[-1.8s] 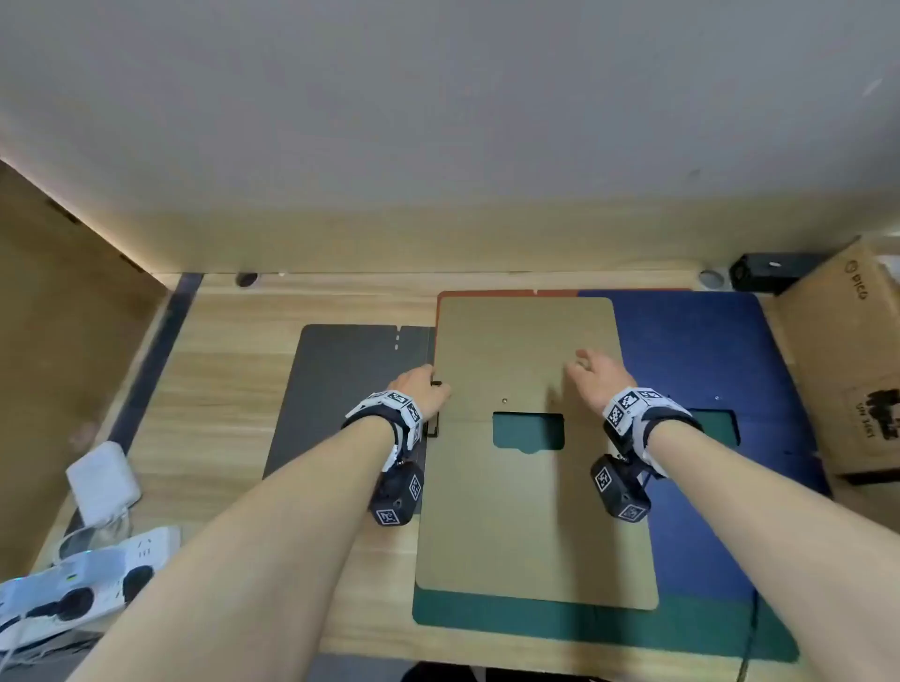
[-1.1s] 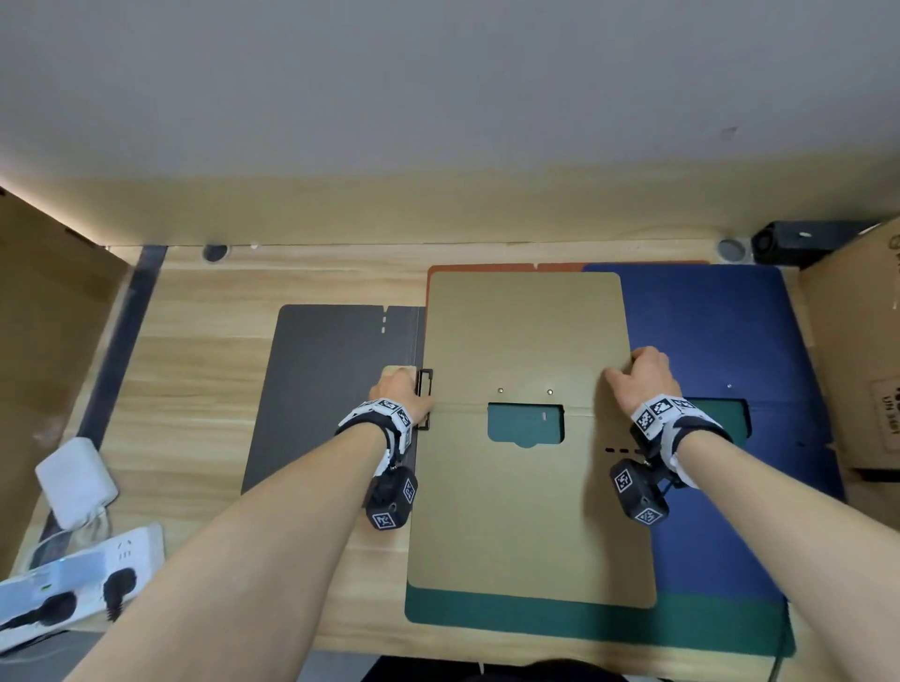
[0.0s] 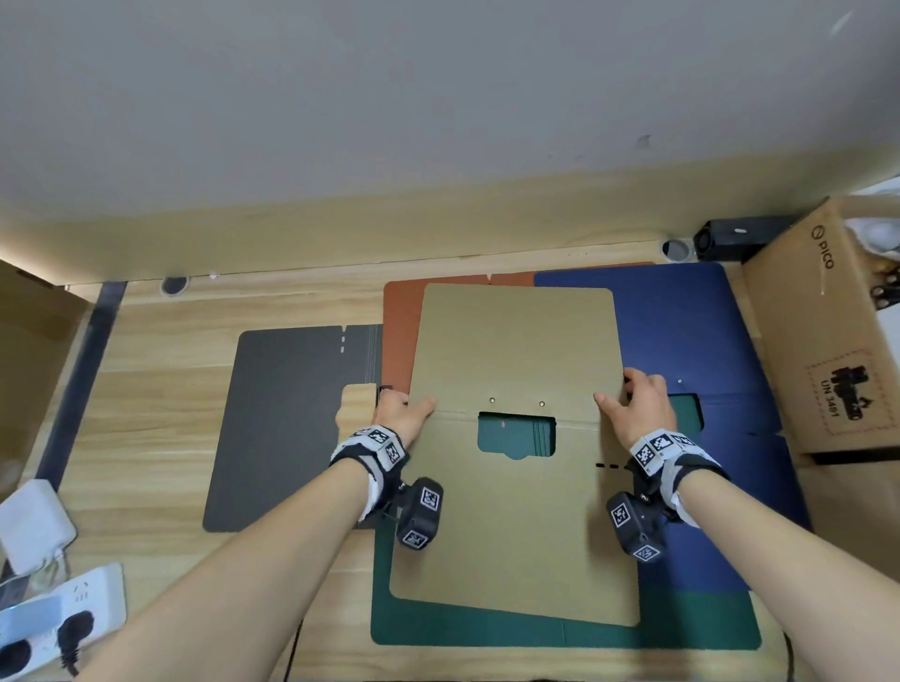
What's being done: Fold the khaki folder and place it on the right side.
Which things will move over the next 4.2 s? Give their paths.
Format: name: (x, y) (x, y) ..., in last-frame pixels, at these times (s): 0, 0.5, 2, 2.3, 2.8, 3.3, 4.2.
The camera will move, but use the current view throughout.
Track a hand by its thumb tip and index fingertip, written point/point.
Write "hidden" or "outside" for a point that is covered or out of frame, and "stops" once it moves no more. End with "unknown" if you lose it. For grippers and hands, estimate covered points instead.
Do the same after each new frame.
khaki folder: (517, 453) (437, 476) (418, 402) (418, 414) (419, 412) (421, 408) (486, 415)
left hand: (439, 398)/(420, 417) (348, 399)/(349, 381) (349, 488)/(392, 438) (360, 514)/(398, 462) (336, 475)/(351, 436) (282, 441)/(262, 425) (452, 414)/(460, 404)
right hand: (599, 394)/(624, 379) (533, 398)/(544, 370) (496, 483)/(494, 424) (480, 515)/(496, 447) (447, 474)/(470, 409) (444, 468)/(463, 402) (587, 384)/(565, 399)

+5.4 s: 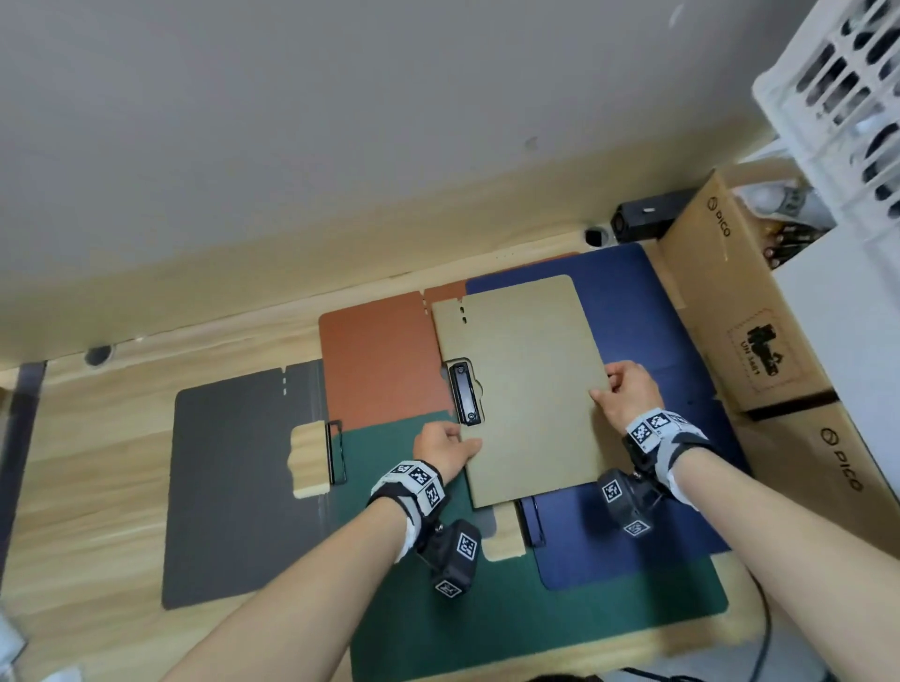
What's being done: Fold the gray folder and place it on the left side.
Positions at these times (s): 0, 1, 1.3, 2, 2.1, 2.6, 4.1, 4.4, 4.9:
gray folder: (253, 478) (253, 478) (255, 476) (235, 482) (232, 479) (242, 482) (245, 437) (256, 439) (266, 409)
left hand: (479, 444)/(463, 434) (347, 452)/(319, 480) (339, 447)/(322, 472) (277, 464)/(259, 488) (264, 466)/(250, 486) (125, 545)/(87, 544) (154, 469)/(164, 453) (171, 503)/(163, 489) (170, 465)/(155, 452)
right hand: (596, 393)/(600, 384) (378, 450)/(386, 394) (377, 451)/(385, 394) (379, 448)/(386, 392) (362, 452)/(376, 395) (285, 549)/(282, 468) (291, 437)/(305, 428) (294, 456)/(303, 442) (305, 433)/(331, 411)

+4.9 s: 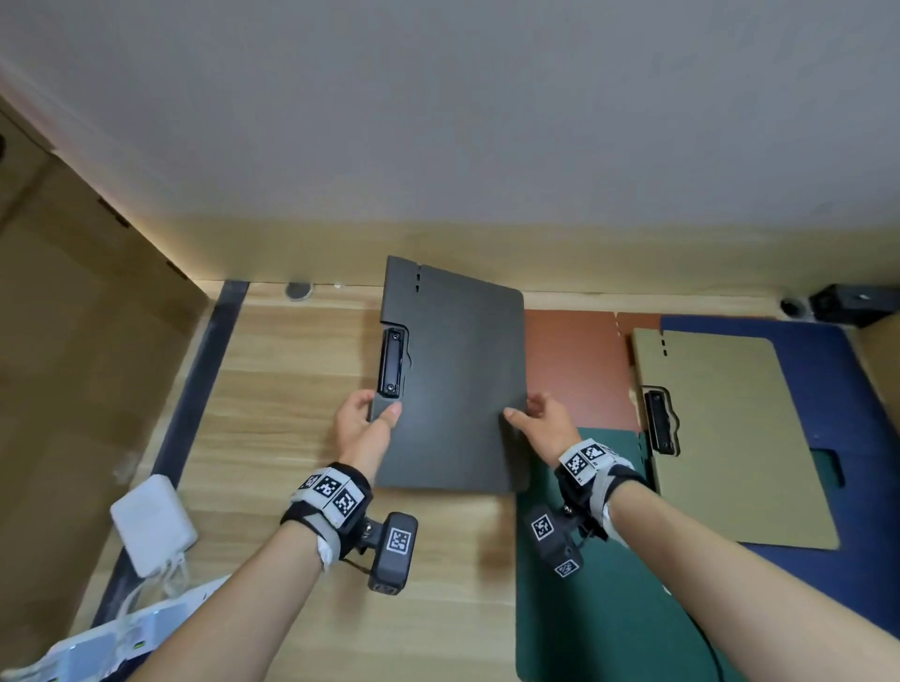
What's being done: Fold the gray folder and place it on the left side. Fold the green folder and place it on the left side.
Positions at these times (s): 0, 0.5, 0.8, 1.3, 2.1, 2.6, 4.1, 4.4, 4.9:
gray folder: (454, 382) (680, 407) (750, 437) (734, 436) (541, 395) (395, 387) (380, 381) stops
green folder: (605, 591) (605, 591) (605, 591) (605, 591) (605, 591) (605, 591) (605, 591) (605, 591) (625, 569)
left hand: (397, 409)/(383, 392) (619, 440)/(598, 425) (683, 465)/(660, 448) (679, 465)/(652, 450) (482, 429)/(459, 413) (333, 420)/(319, 406) (616, 459)/(620, 446) (691, 504)/(679, 506) (736, 547)/(693, 552)
right hand: (505, 415)/(522, 402) (729, 441)/(751, 421) (800, 476)/(819, 459) (786, 469)/(804, 448) (588, 423)/(611, 402) (438, 409)/(461, 394) (754, 473)/(753, 459) (764, 482)/(772, 472) (755, 491)/(775, 486)

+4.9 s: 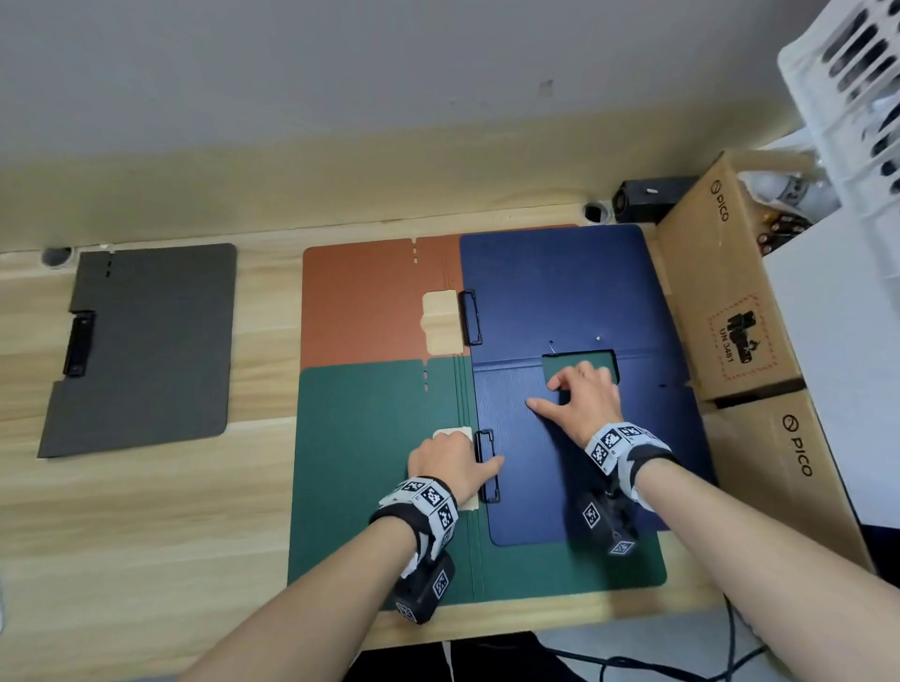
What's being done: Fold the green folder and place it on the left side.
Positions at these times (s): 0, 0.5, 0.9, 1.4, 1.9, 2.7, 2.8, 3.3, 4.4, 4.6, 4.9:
green folder: (457, 492) (439, 487) (426, 491) (401, 492) (384, 503) (250, 497) (245, 500) (299, 525) (310, 445) (240, 400) (155, 347)
left hand: (501, 456)/(465, 468) (445, 471)/(454, 475) (458, 456)/(426, 472) (261, 472)/(244, 452) (256, 518)/(258, 490) (37, 520)/(47, 486) (38, 518)/(44, 478) (306, 501)/(289, 437) (244, 497)/(228, 467) (159, 448)/(143, 422) (66, 391)/(51, 373)
right hand: (530, 400)/(553, 392) (529, 401)/(551, 391) (531, 404)/(551, 389) (484, 461)/(474, 436) (451, 511)/(444, 465) (313, 531)/(304, 485) (302, 523)/(294, 482) (388, 463)/(379, 464) (374, 474)/(393, 438) (300, 434)/(322, 391) (206, 378)/(234, 337)

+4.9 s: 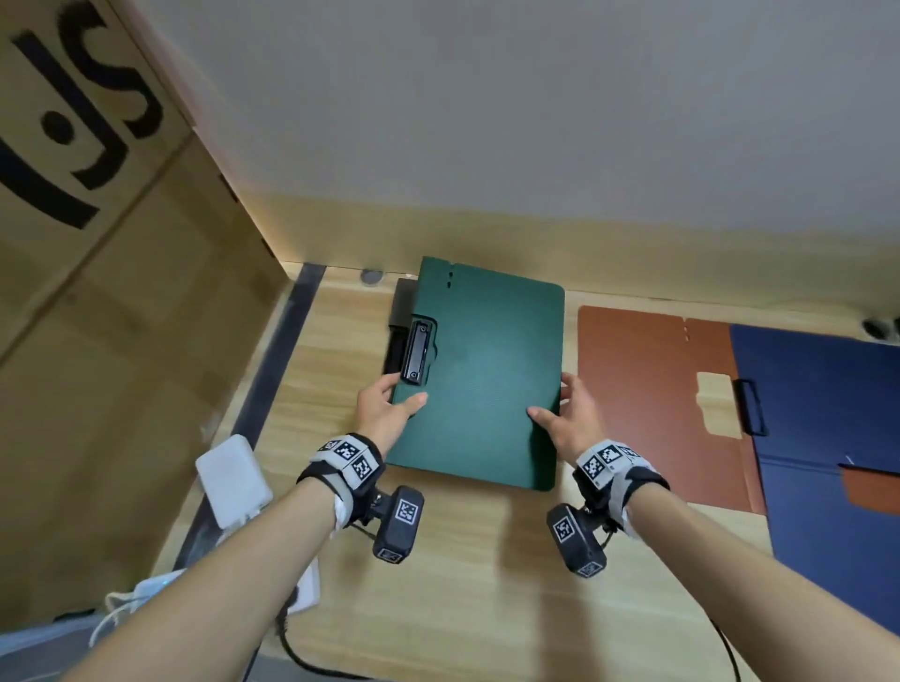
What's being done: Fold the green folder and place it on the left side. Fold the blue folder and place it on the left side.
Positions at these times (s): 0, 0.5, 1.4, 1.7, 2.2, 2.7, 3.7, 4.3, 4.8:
green folder: (482, 374) (457, 366) (449, 411) (451, 413) (430, 406) stops
blue folder: (827, 464) (827, 464) (827, 464) (827, 464) (827, 464) (827, 464) (827, 464) (827, 464) (832, 499)
orange-brown folder: (667, 405) (667, 405) (667, 405) (667, 405) (667, 405) (667, 405) (752, 383) (800, 376) (850, 430)
left hand: (424, 397)/(397, 377) (405, 386)/(382, 374) (391, 435)/(371, 412) (394, 431)/(372, 413) (494, 394)/(493, 367) (656, 436)/(660, 419) (768, 403)/(738, 415) (742, 408)/(714, 422) (779, 458)/(774, 456)
right hand: (528, 412)/(550, 380) (500, 394)/(524, 367) (493, 442)/(519, 416) (493, 441)/(518, 418) (628, 449)/(636, 429) (793, 453)/(793, 441) (824, 442)/(853, 409) (828, 443)/(860, 409) (844, 463)/(870, 434)

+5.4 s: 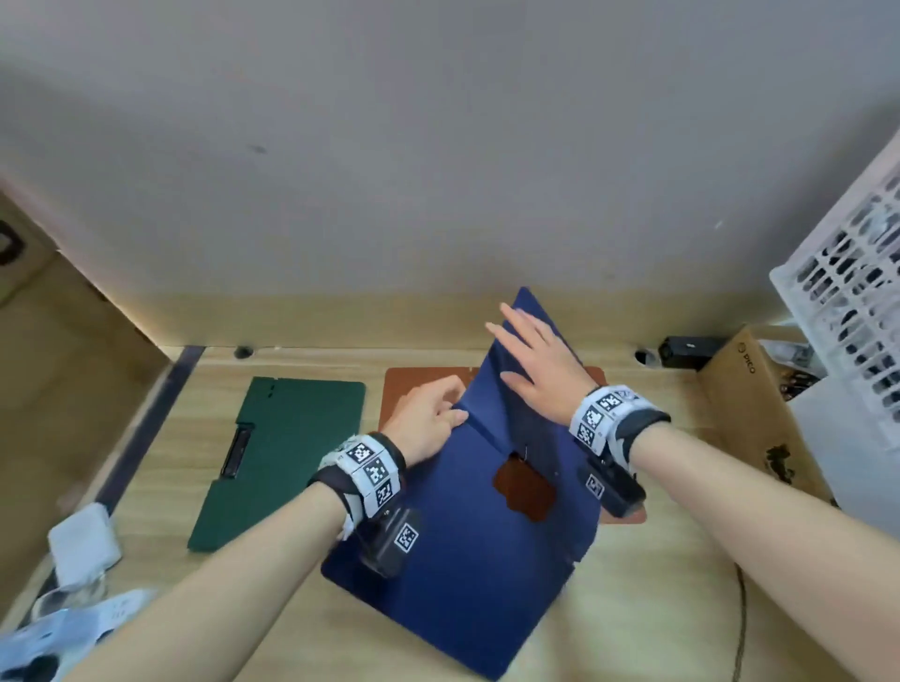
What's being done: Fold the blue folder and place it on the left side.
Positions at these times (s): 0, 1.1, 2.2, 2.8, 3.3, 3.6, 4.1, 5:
blue folder: (485, 492) (424, 466) (425, 500) (416, 494) (473, 500) (495, 506) (492, 514) (343, 460)
left hand: (467, 416)/(464, 411) (330, 524)/(376, 489) (285, 561)/(282, 533) (304, 517)/(291, 521) (462, 489)/(456, 484) (433, 507)/(430, 496) (441, 548)/(419, 551) (272, 480)/(261, 475)
right hand: (503, 376)/(493, 326) (467, 531)/(467, 488) (447, 569)/(457, 517) (449, 537)/(456, 524) (525, 471)/(520, 485) (540, 497)/(539, 501) (533, 515)/(549, 500) (367, 468)/(391, 460)

